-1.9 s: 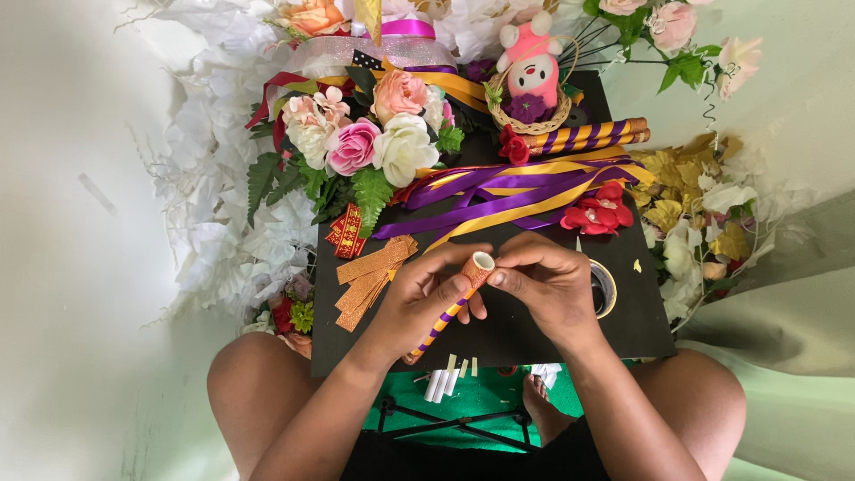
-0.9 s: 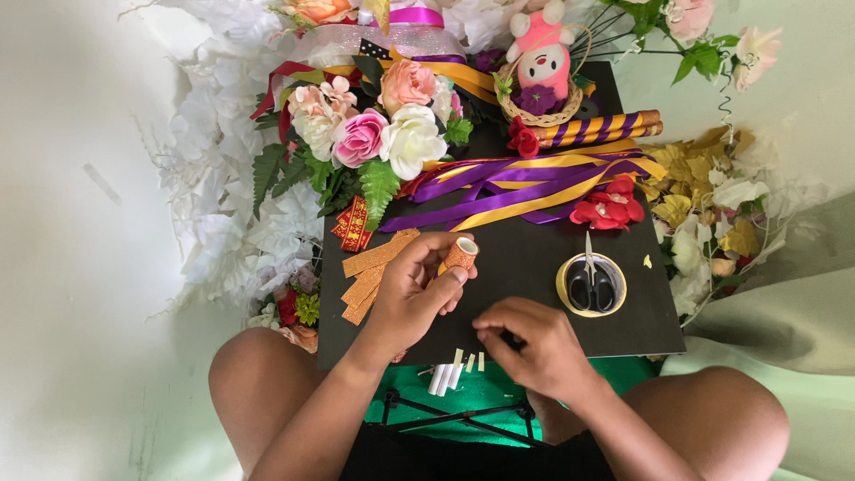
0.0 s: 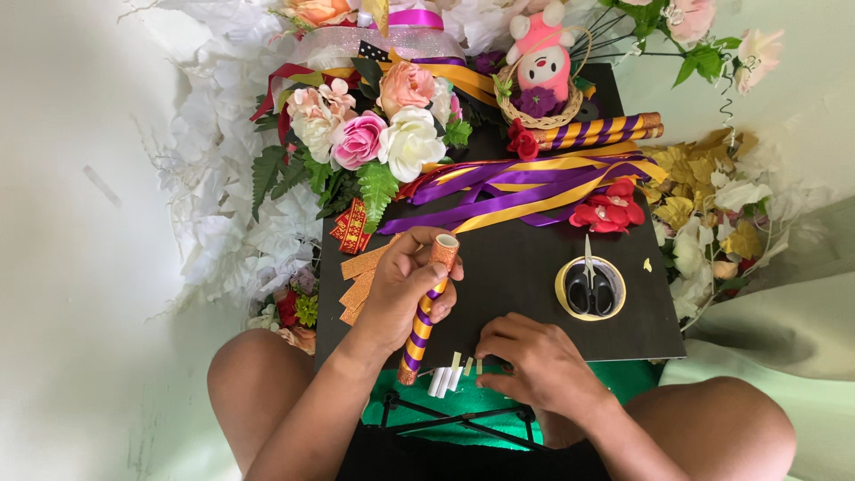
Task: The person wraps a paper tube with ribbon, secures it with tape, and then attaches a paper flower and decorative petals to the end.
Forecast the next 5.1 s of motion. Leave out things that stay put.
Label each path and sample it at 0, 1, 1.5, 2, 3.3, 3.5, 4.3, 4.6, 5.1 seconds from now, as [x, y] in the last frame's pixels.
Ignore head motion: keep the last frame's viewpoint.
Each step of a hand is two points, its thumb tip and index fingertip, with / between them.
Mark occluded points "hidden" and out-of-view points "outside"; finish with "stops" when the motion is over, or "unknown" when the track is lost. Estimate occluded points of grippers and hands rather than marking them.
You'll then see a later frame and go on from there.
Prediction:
purple and gold ribbon-wrapped tube: [425, 310] [429, 316] [442, 333] [437, 326] [459, 282] [459, 284] [470, 291] [459, 332] [452, 346]
small strip of tape: [480, 365] [503, 305] [509, 287] [503, 274] hidden hidden hidden hidden hidden
left hand: [449, 267]/[450, 249] [455, 261]/[470, 251] [483, 290]/[501, 283] [484, 281]/[499, 269] [486, 292]/[490, 258] [488, 292]/[493, 257] [490, 295]/[502, 263] [484, 293]/[504, 278] [487, 293]/[498, 308]
right hand: [477, 385]/[481, 361] [502, 315]/[501, 316] [511, 292]/[515, 299] [510, 289]/[528, 256] [490, 279]/[495, 282] [492, 276]/[497, 279] [493, 284]/[502, 287] [489, 288]/[501, 290] [494, 302]/[517, 305]

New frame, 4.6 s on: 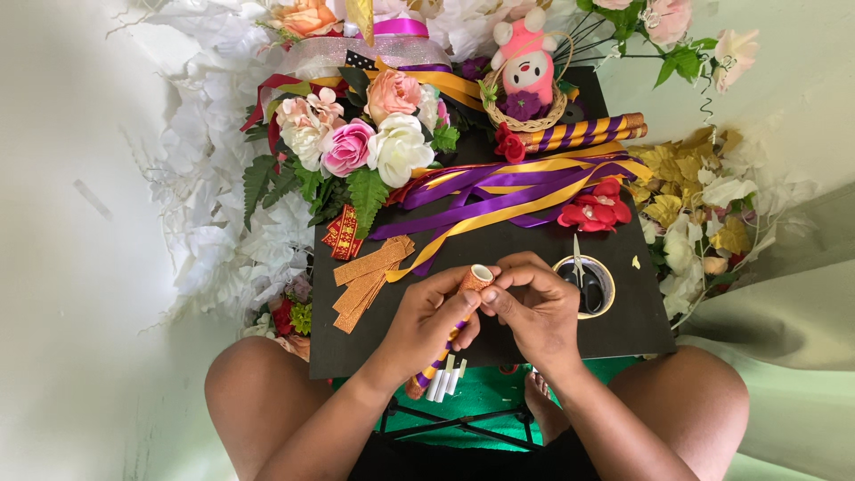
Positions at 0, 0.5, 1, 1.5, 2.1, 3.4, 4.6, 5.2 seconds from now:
purple and gold ribbon-wrapped tube: [450, 334] [443, 348] [431, 347] [434, 342] [428, 277] [419, 312] [418, 299] [418, 299]
small pearl flower center: hidden hidden hidden hidden hidden [626, 210] [470, 286] [496, 310]
left hand: [474, 294]/[494, 279] [475, 294]/[487, 309] [473, 291]/[483, 316] [481, 295]/[489, 312] [445, 285]/[454, 255] [475, 307]/[481, 281] [469, 286]/[468, 279] [489, 304]/[504, 300]
right hand: [479, 289]/[492, 291] [484, 302]/[507, 306] [486, 310]/[509, 311] [485, 300]/[502, 306] [643, 232]/[635, 216] [616, 218]/[630, 201] [500, 288]/[504, 266] [606, 232]/[611, 226]

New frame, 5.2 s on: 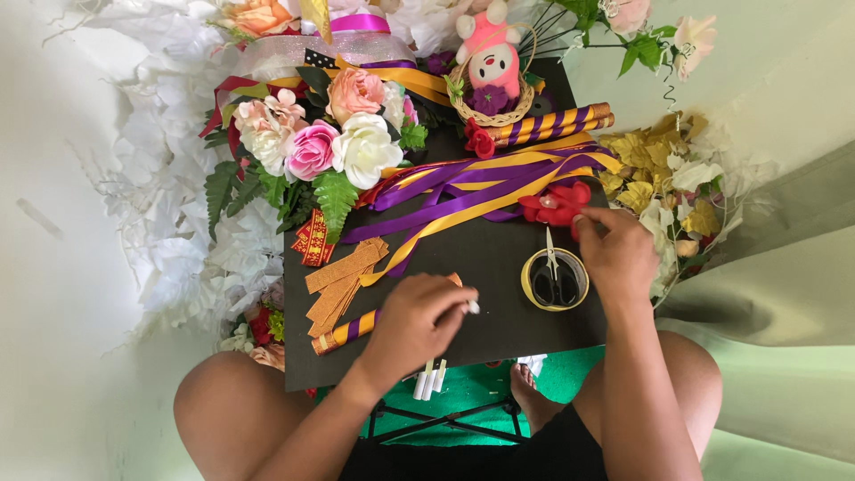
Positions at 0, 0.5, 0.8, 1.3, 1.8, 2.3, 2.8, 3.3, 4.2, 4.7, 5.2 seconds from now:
red fabric flower: [565, 204] [572, 220] [470, 285] [409, 258] [419, 261] [425, 262] [425, 267] [430, 268] [440, 284] [445, 290] [447, 289]
small pearl flower center: [472, 307] [469, 304] [467, 302] [463, 298] [469, 295] [463, 290] [456, 283] [444, 296] [446, 289] [452, 289] hidden
left hand: [465, 302]/[480, 297] [460, 304]/[475, 293] [454, 294]/[468, 283] [402, 261]/[394, 261] [413, 263]/[393, 262] [418, 262]/[410, 251] [423, 270]/[409, 233] [429, 276]/[421, 235] [440, 286]/[440, 246] [448, 294]/[441, 246] [446, 290]/[447, 250]
right hand: [580, 222]/[584, 216] [597, 228]/[586, 228] [493, 284]/[478, 284] [478, 299]/[469, 286] [470, 295]/[469, 289] [471, 285]/[467, 282] [464, 290]/[461, 275] [451, 297]/[448, 292] [457, 290]/[454, 281] [460, 289]/[475, 238] [456, 288]/[457, 268]

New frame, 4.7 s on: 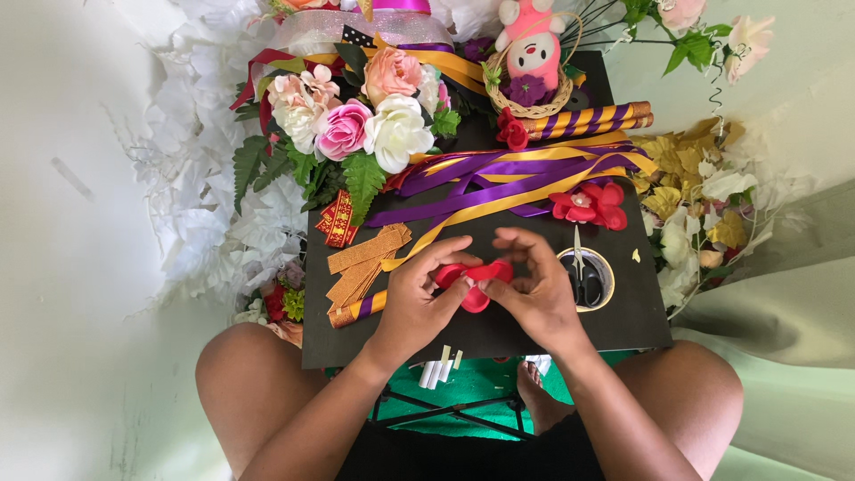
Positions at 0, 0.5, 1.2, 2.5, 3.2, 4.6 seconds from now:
purple and gold ribbon-wrapped tube: [374, 303] [374, 303] [374, 303] [437, 305] [437, 313] [464, 304]
red fabric flower: [474, 283] [477, 283] [497, 276] [535, 296] [534, 308] [527, 275]
left hand: [471, 287]/[469, 239] [470, 284]/[475, 243] [478, 294]/[486, 263] [475, 309]/[471, 292] [476, 319]/[487, 306] [484, 306]/[477, 293]
right hand: [482, 284]/[501, 233] [479, 282]/[481, 262] [498, 270]/[503, 260] [536, 291]/[527, 281] [522, 313]/[509, 288] [522, 344]/[537, 268]

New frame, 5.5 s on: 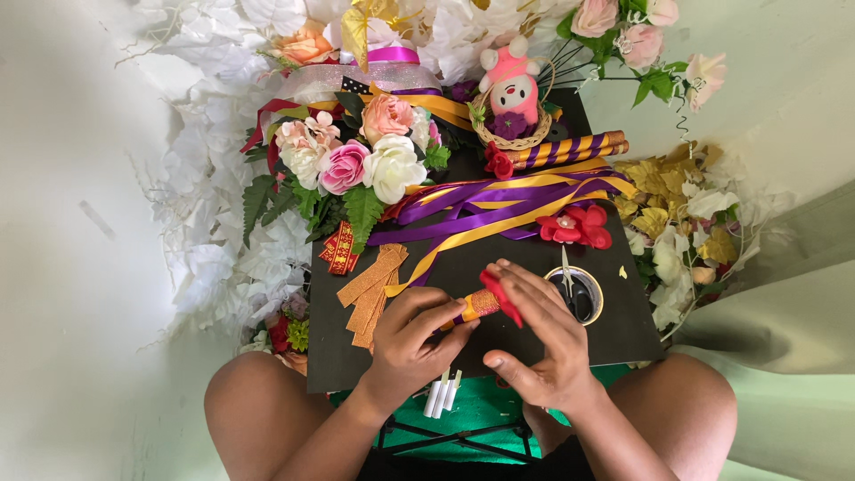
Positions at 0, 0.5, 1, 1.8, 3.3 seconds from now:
purple and gold ribbon-wrapped tube: [454, 315] [446, 316] [446, 307] [571, 167] [550, 181]
red fabric flower: [502, 297] [494, 281] [426, 237] [511, 164] [484, 186]
small pearl flower center: hidden [494, 277] [426, 239] hidden hidden
left hand: [471, 315]/[464, 306] [474, 314]/[454, 294] [443, 296]/[435, 272] [422, 273]/[424, 266] [476, 328]/[482, 328]
right hand: [488, 357]/[503, 281] [492, 381]/[539, 262] [441, 342]/[449, 308] [596, 178]/[589, 158] [466, 462]/[471, 454]

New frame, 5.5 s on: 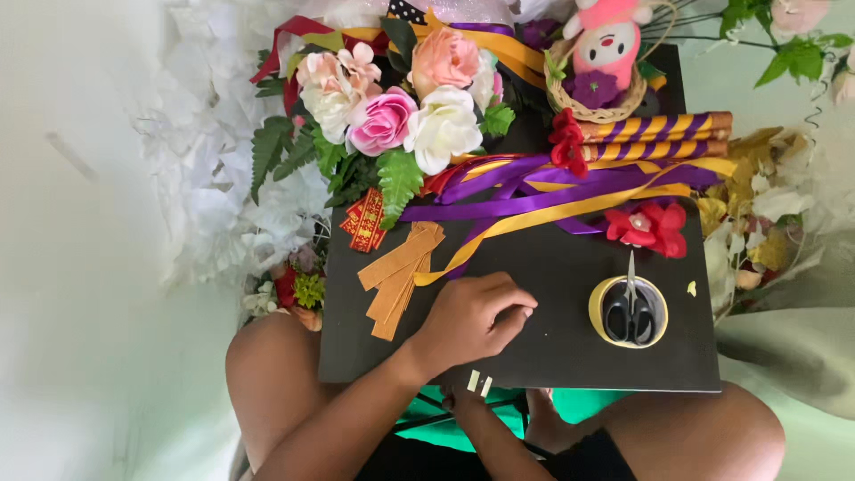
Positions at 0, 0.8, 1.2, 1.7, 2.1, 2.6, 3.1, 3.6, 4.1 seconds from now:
plain white paper tube: hidden [534, 350] [481, 347] [468, 343] [501, 372] [506, 353] [521, 352] [527, 387] [527, 387]
yellow tape roll: [628, 311] [628, 311] [628, 311] [628, 311] [628, 311] [628, 311] [630, 362] [535, 388] [485, 369]
black-handled scissors: [629, 303] [629, 303] [629, 303] [629, 303] [629, 303] [629, 303] [627, 353] [586, 372] [613, 353]
left hand: [527, 312]/[531, 315] [492, 355]/[529, 339] [471, 313]/[504, 284] [460, 296]/[494, 297] [513, 351]/[518, 321] [517, 349]/[514, 318] [526, 352]/[517, 319] [544, 453]/[530, 333] [491, 439]/[490, 309]
right hand: [461, 415]/[466, 390] [536, 406]/[512, 367] [491, 382]/[465, 374] outside/[805, 475] unknown

